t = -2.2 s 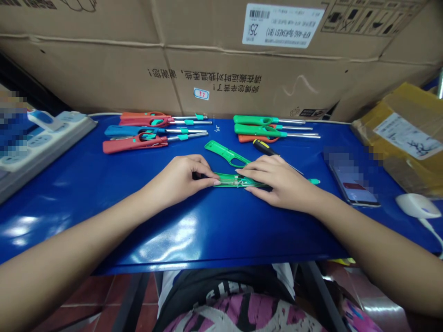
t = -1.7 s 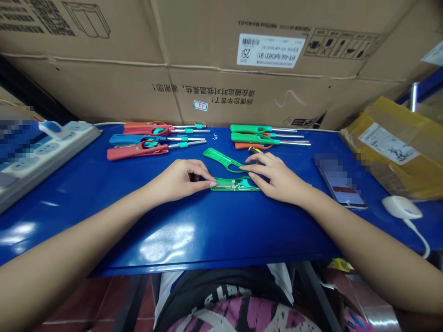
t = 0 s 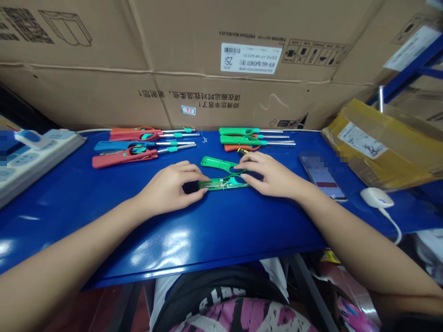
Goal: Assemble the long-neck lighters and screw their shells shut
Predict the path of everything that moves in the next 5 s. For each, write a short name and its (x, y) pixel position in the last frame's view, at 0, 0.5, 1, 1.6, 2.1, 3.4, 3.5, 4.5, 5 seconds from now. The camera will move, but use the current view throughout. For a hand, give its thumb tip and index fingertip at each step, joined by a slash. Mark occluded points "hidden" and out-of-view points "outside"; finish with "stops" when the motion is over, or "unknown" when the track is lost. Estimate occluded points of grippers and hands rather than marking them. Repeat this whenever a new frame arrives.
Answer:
green shell cover: (221, 165) (230, 166) (225, 175) (224, 177) (227, 177) (223, 188) stops
left hand: (207, 189)/(212, 183) (203, 179)/(213, 172) (208, 185)/(217, 168) (209, 184)/(214, 173) (211, 185)/(216, 175) (213, 198)/(217, 187) (213, 199)/(217, 188) (216, 202)/(217, 189) (211, 200)/(212, 185)
right hand: (243, 176)/(233, 172) (248, 174)/(246, 175) (243, 165)/(244, 171) (239, 180)/(231, 176) (243, 171)/(234, 170) (241, 191)/(233, 180) stops

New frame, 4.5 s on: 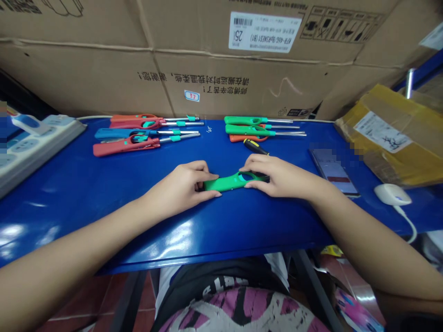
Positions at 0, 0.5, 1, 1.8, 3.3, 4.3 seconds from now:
green long-neck lighter body: (235, 184) (234, 182) (233, 181) (233, 180) (223, 165) (224, 168)
green shell cover: (229, 182) (229, 179) (229, 177) (229, 178) (216, 161) (217, 165)
left hand: (221, 194)/(222, 181) (215, 191)/(217, 177) (219, 187)/(219, 175) (219, 187)/(220, 180) (212, 162)/(209, 158) (214, 165)/(212, 160)
right hand: (246, 186)/(239, 175) (245, 184)/(237, 174) (244, 184)/(239, 181) (243, 184)/(241, 182) (249, 173)/(241, 160) (252, 167)/(240, 161)

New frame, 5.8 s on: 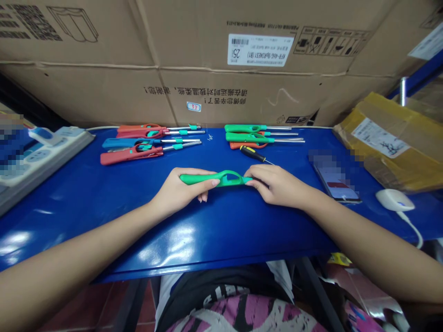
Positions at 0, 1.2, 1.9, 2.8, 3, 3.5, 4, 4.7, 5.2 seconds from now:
green long-neck lighter body: (223, 180) (227, 173) (240, 151) (249, 135) (248, 141) (254, 141) stops
green shell cover: (216, 177) (221, 172) (233, 151) (244, 135) (243, 140) (249, 141) stops
red lighter body shell: (132, 156) (132, 156) (132, 156) (140, 156) (144, 160) (152, 170) (157, 198) (231, 193) (229, 187)
red shell cover: (129, 154) (129, 154) (129, 154) (139, 155) (144, 158) (152, 169) (158, 195) (228, 192) (226, 180)
metal lighter neck with teal collar and wires: (182, 146) (182, 146) (182, 146) (185, 148) (188, 150) (192, 154) (209, 192) hidden hidden
teal lighter trigger: (145, 147) (145, 147) (145, 147) (147, 151) (152, 155) (160, 164) (169, 194) (243, 188) (240, 184)
small clear gas tank: hidden hidden hidden hidden hidden hidden (155, 169) (222, 182) (220, 181)
yellow and black screwdriver: (255, 154) (255, 154) (255, 154) (255, 154) (255, 154) (248, 151) (257, 155) (258, 142) (258, 142)
left hand: (220, 181)/(220, 177) (219, 179)/(218, 182) (202, 162)/(205, 155) (137, 158)/(141, 153) (141, 159)/(147, 154) (151, 174)/(155, 169) (147, 200)/(170, 193) (221, 207)/(224, 187) (214, 183)/(221, 178)
right hand: (247, 182)/(245, 183) (242, 172)/(234, 171) (248, 164)/(245, 147) (257, 137)/(258, 133) (253, 153)/(256, 149) (256, 156)/(259, 147) (267, 163)/(265, 162) (243, 201)/(240, 185) (243, 186)/(239, 181)

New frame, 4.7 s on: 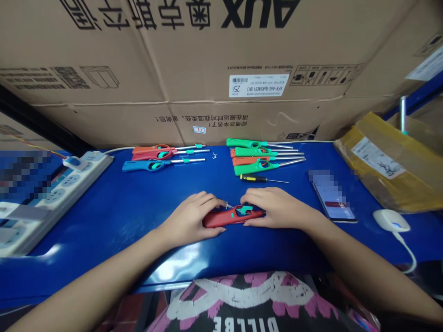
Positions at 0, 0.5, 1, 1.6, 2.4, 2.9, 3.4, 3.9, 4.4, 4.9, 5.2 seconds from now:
red lighter body shell: (233, 219) (231, 215) (227, 213) (227, 213) (227, 213) (227, 210) (231, 209) (231, 210) (229, 208) (227, 216) (227, 219)
red shell cover: (230, 215) (228, 203) (221, 189) (222, 188) (225, 190) stops
metal lighter neck with teal collar and wires: hidden hidden hidden hidden (287, 197) (288, 196) (264, 204) (267, 199) (266, 197) (259, 203) (261, 202)
teal lighter trigger: (244, 210) (241, 207) (241, 207) (242, 204) hidden hidden (245, 195) stops
left hand: (224, 229)/(227, 209) (218, 207)/(224, 201) (210, 186)/(210, 180) (211, 193)/(212, 175) (219, 205)/(222, 201) (218, 207)/(221, 204) (222, 214)/(225, 202) (221, 218)/(222, 209) (218, 216)/(216, 211) (221, 221)/(221, 211) (219, 219)/(221, 208)
right hand: (244, 223)/(242, 206) (244, 207)/(241, 202) (243, 201)/(237, 191) (242, 210)/(239, 202) (241, 205)/(241, 206) (246, 204)/(249, 210) (255, 210)/(255, 202) (258, 204)/(263, 202) (256, 201)/(259, 201) (246, 209)/(251, 208) (248, 206)/(254, 206)

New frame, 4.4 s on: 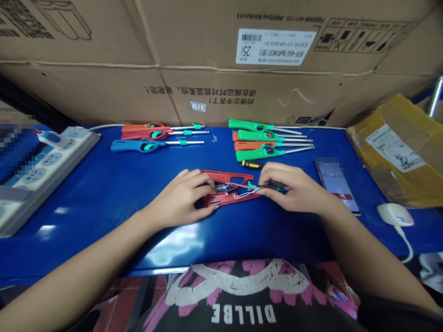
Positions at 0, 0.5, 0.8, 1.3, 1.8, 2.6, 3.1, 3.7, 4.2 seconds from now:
red lighter body shell: (229, 196) (227, 205) (227, 208) (223, 197) (222, 190) (227, 190) stops
metal lighter neck with teal collar and wires: (271, 187) (263, 193) (266, 192) (268, 204) (266, 207) (270, 206) (270, 206) (267, 199) (260, 196)
left hand: (217, 205)/(214, 198) (220, 209)/(220, 198) (218, 207)/(220, 196) (221, 204)/(218, 192) (217, 196)/(218, 186) (217, 197)/(224, 189) (222, 207)/(226, 205) (214, 190)/(213, 190) (226, 210)/(232, 192)
right hand: (260, 190)/(263, 190) (248, 199)/(253, 198) (251, 195)/(256, 195) (253, 209)/(258, 208) (253, 213)/(259, 209) (252, 188)/(250, 184) (259, 182)/(249, 182) (263, 206)/(259, 200) (255, 202)/(253, 199)

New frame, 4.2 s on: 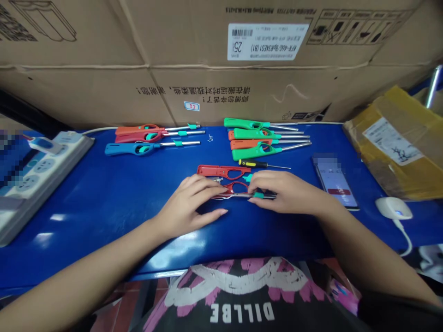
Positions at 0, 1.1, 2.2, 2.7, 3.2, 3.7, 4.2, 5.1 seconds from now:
metal lighter neck with teal collar and wires: (258, 196) (245, 202) (260, 183) (261, 187) (265, 187) (264, 188) (263, 186) (269, 189)
left hand: (224, 211)/(228, 192) (221, 205)/(226, 198) (213, 200)/(213, 186) (212, 196)/(218, 181) (212, 196)/(220, 183) (214, 197)/(219, 192) (216, 197)/(220, 190) (218, 201)/(221, 195)
right hand: (252, 201)/(251, 199) (250, 202)/(248, 204) (255, 186)/(255, 185) (256, 189)/(258, 189) (261, 191)/(259, 188) (252, 188)/(254, 193) (251, 185)/(253, 190) (244, 193)/(244, 194)

